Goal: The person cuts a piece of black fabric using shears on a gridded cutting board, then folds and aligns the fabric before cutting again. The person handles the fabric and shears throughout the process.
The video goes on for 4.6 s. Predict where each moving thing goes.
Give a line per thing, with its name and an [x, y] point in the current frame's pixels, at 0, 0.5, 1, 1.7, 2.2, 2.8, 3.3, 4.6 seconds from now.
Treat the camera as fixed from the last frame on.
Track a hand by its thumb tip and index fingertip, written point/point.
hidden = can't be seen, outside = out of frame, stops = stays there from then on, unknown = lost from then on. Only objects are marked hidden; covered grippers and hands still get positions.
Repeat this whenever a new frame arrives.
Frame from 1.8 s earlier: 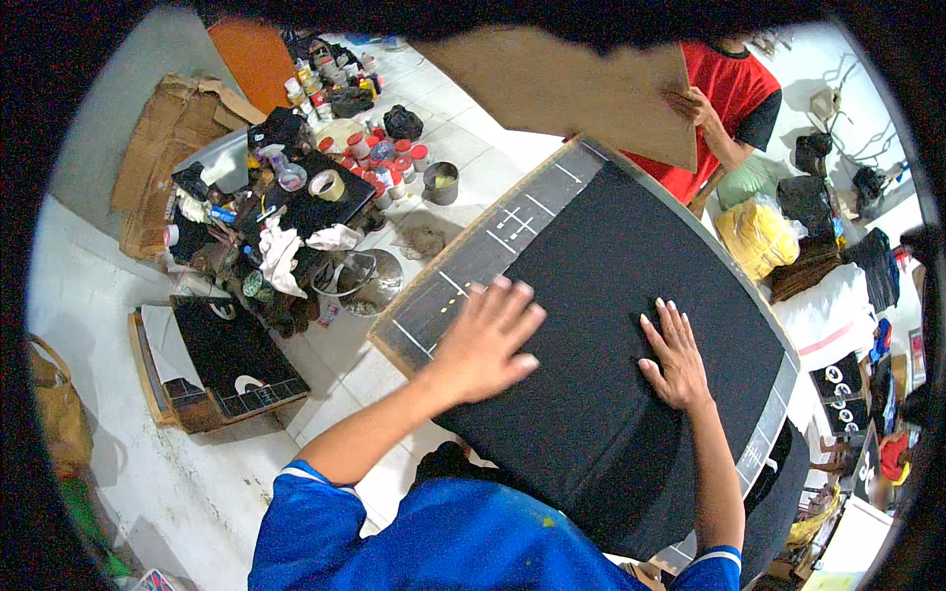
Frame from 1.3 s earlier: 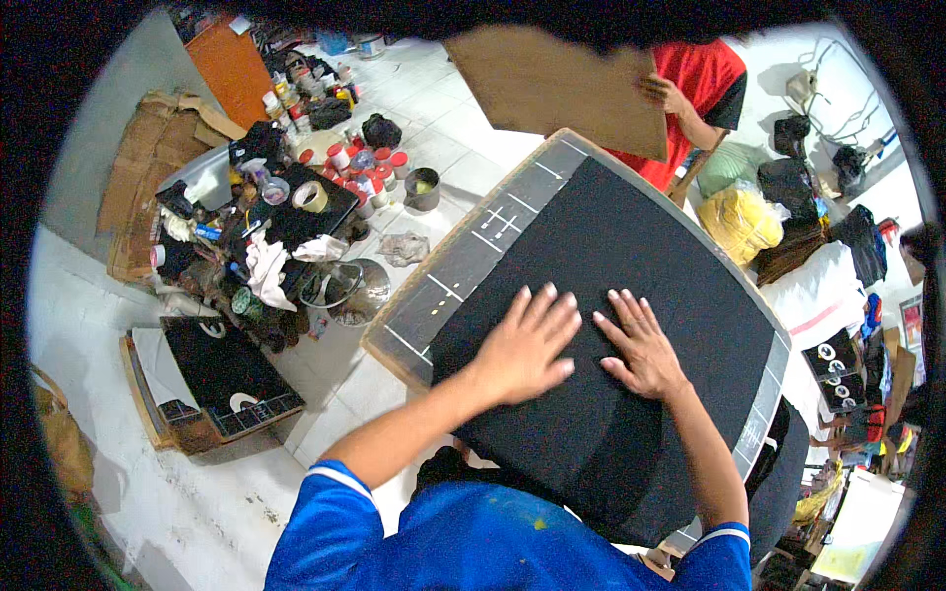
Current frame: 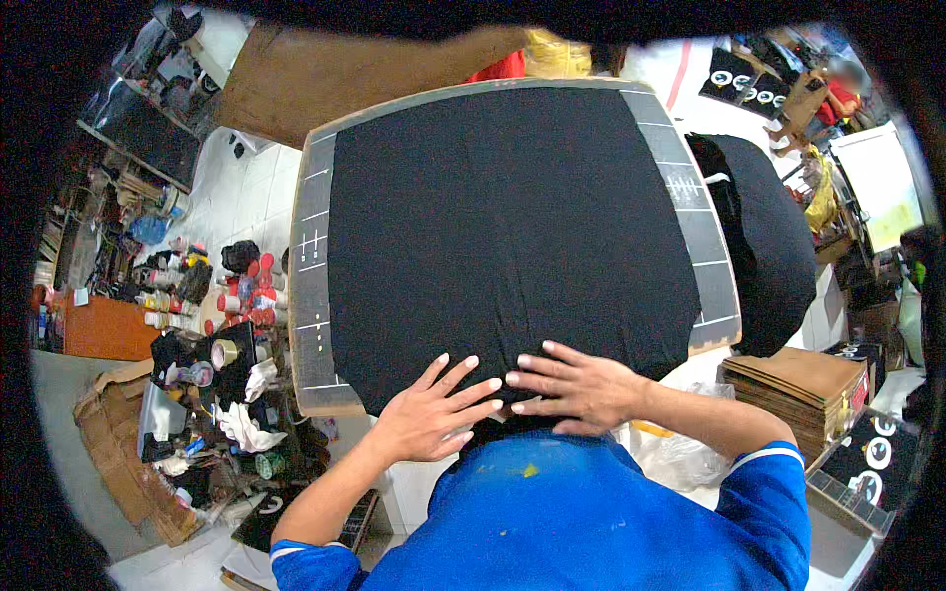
left hand: [469, 435]/[499, 402] [534, 407]/[538, 353] [624, 468]/[625, 453] [615, 444]/[616, 427] [598, 433]/[601, 424] [643, 422]/[643, 409] [672, 423]/[663, 417] [651, 353]/[651, 302]
right hand: [556, 433]/[515, 405] [560, 402]/[545, 348] [667, 469]/[665, 475] [670, 455]/[652, 454] [649, 451]/[635, 451] [679, 437]/[671, 445] [722, 430]/[708, 448] [794, 337]/[788, 343]

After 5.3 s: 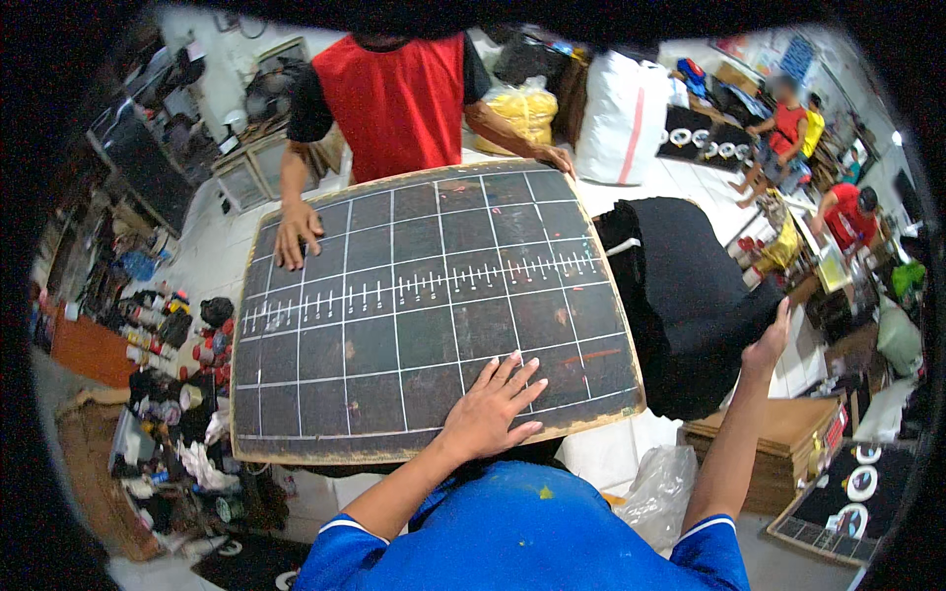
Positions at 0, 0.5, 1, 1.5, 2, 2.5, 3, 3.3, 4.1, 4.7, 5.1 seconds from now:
black fabric piece: [702, 303] [561, 258] [511, 286] [497, 267] [500, 268] [500, 259] [503, 261] [505, 260] [504, 270] stops
left hand: [540, 426]/[543, 381] [486, 400]/[474, 371] [424, 357]/[388, 325] [425, 381]/[403, 336] [434, 328]/[406, 284] [385, 257]/[364, 232] [388, 263]/[370, 233] [394, 218]/[372, 196] [399, 343]/[375, 299] [367, 406]/[328, 365] [377, 390]/[348, 347]
right hand: [788, 298]/[779, 288] [550, 367]/[546, 348] [544, 359]/[551, 359] [548, 365]/[556, 370] [549, 366]/[558, 369] [545, 375]/[553, 377] [535, 388]/[543, 382] [532, 397]/[542, 389] [536, 381]/[545, 379] [542, 366]/[556, 371] [543, 364]/[557, 369]

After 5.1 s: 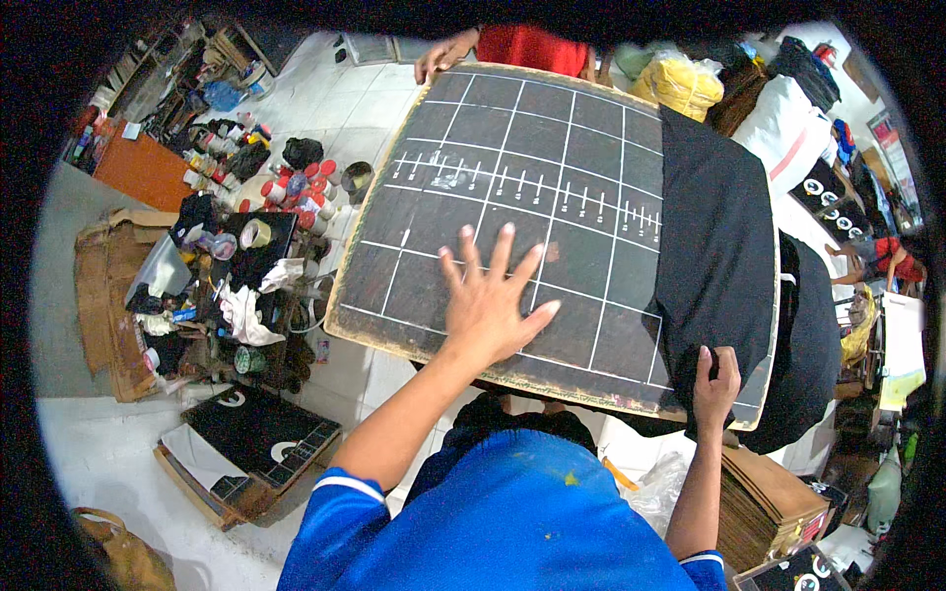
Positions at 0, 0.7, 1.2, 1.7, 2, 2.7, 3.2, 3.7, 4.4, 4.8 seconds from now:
black fabric piece: [715, 254] [715, 256] [717, 265] [718, 256] [715, 249] [883, 331] [804, 340] stops
left hand: [552, 305]/[536, 245] [581, 321]/[559, 266] [574, 330]/[546, 276] [571, 312]/[550, 257] [580, 279]/[567, 220] [572, 274]/[575, 221] [655, 364]/[669, 312] [672, 344]/[684, 287] [587, 283]/[564, 227] [602, 280]/[570, 226]

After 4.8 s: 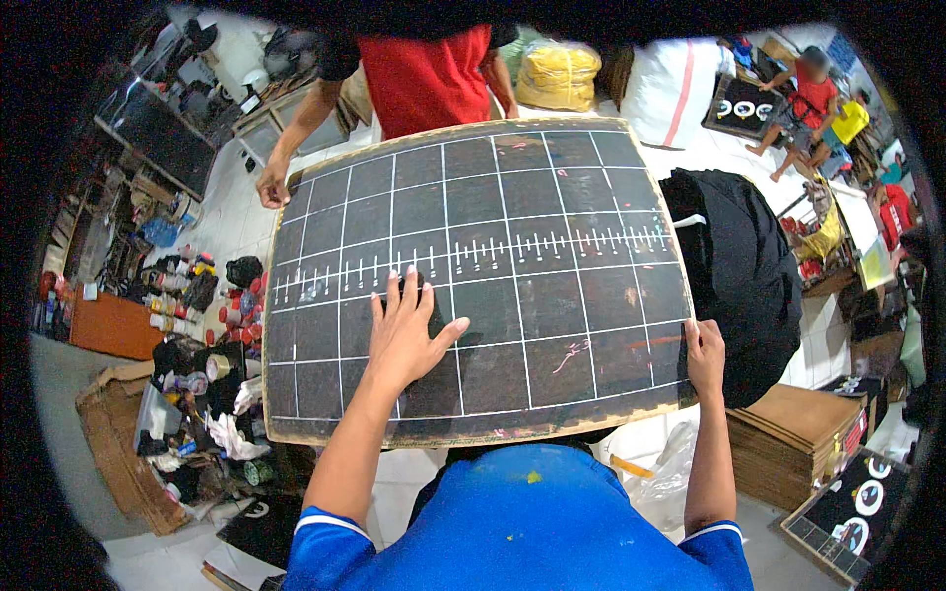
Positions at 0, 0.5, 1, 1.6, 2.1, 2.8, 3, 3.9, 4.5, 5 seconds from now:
left hand: [462, 324]/[424, 285] [525, 369]/[516, 312] [536, 358]/[533, 300] [566, 443]/[594, 396] [487, 447]/[497, 391] [368, 411]/[340, 369] [372, 426]/[344, 380] [357, 414]/[332, 373] [348, 355]/[317, 320] [348, 265]/[324, 240]
right hand: [689, 322]/[686, 325] [691, 320]/[690, 328] [697, 322]/[695, 334] [698, 314]/[698, 335] [705, 311]/[704, 333] [717, 310]/[718, 324] [721, 309]/[722, 316] [722, 305]/[724, 325] [721, 307]/[723, 326] [721, 311]/[725, 332]

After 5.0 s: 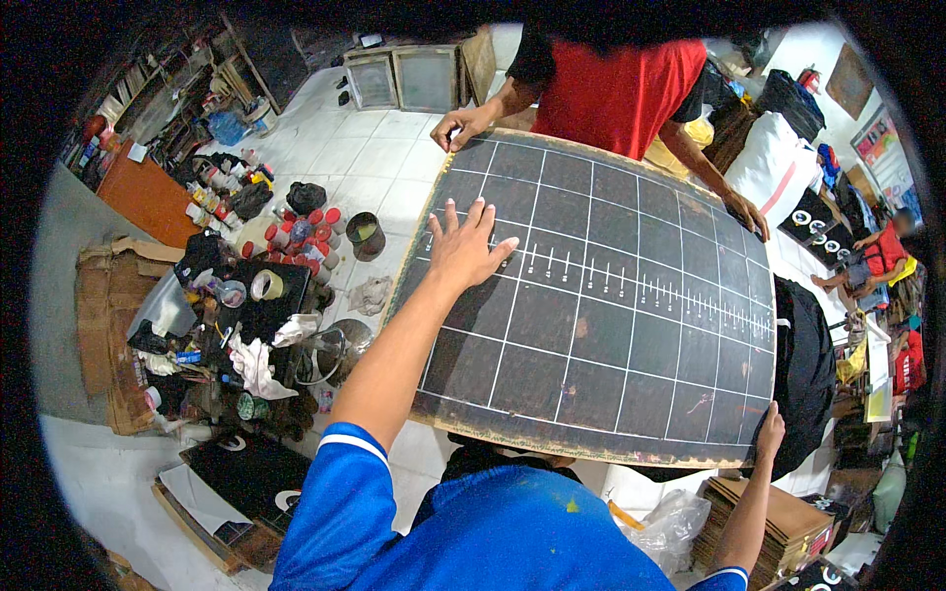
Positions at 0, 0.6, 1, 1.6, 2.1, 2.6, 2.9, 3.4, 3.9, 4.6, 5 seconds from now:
black fabric piece: [804, 369] [804, 369] [804, 369] [804, 369] [804, 369] [804, 369] [804, 369] [804, 369] [808, 398] [737, 333] [632, 316]
left hand: [514, 244]/[487, 206] [467, 199]/[451, 172] [487, 261]/[470, 223] [520, 234]/[498, 201] [518, 237]/[498, 200] [542, 288]/[529, 235] [546, 360]/[546, 303] [554, 343]/[545, 289] [563, 312]/[558, 285] [679, 433]/[655, 381] [487, 372]/[497, 363]
right hand: [775, 401]/[768, 419] [776, 403]/[768, 423] [777, 404]/[767, 425] [777, 407]/[766, 422] [775, 406]/[766, 427] [775, 407]/[766, 424] [773, 407]/[763, 421] [768, 403]/[760, 421] [837, 411]/[839, 408] [723, 418]/[730, 337] [714, 384]/[731, 358]

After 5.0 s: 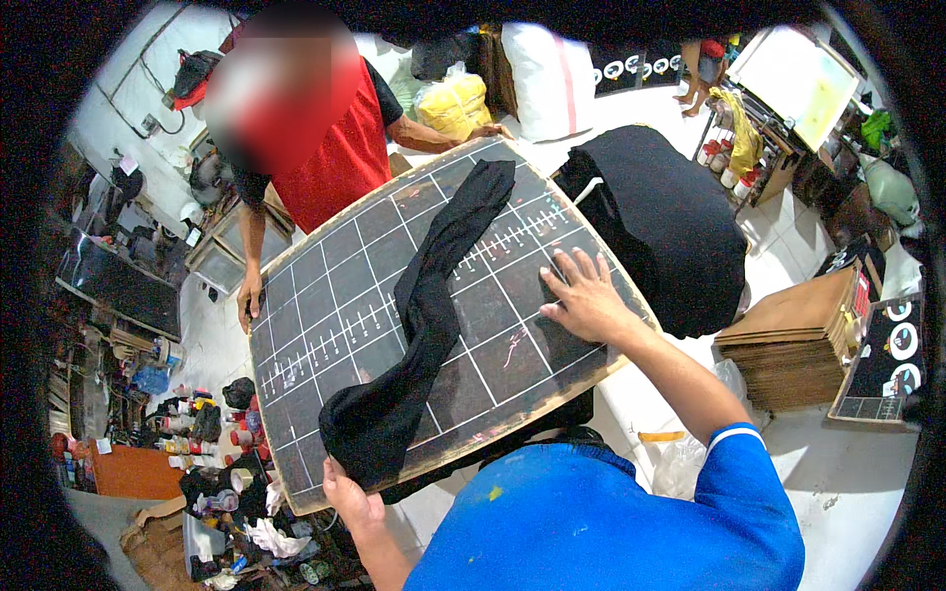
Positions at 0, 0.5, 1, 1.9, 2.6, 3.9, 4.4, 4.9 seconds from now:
black fabric piece: [421, 325] [419, 347] [418, 343] [408, 319] [433, 283] [451, 339] [407, 316] [380, 240]
left hand: [334, 451]/[341, 439] [355, 458]/[361, 444] [352, 474]/[363, 470] [356, 406]/[362, 412] [225, 390]/[235, 387] [403, 341]/[386, 317] [347, 283]/[353, 283] [277, 305]/[274, 304]
right hand: [544, 308]/[548, 270] [547, 293]/[557, 265] [418, 436]/[405, 403] [380, 415]/[380, 406] [451, 192]/[439, 205] [453, 233]/[441, 227] [437, 202]/[428, 183] outside

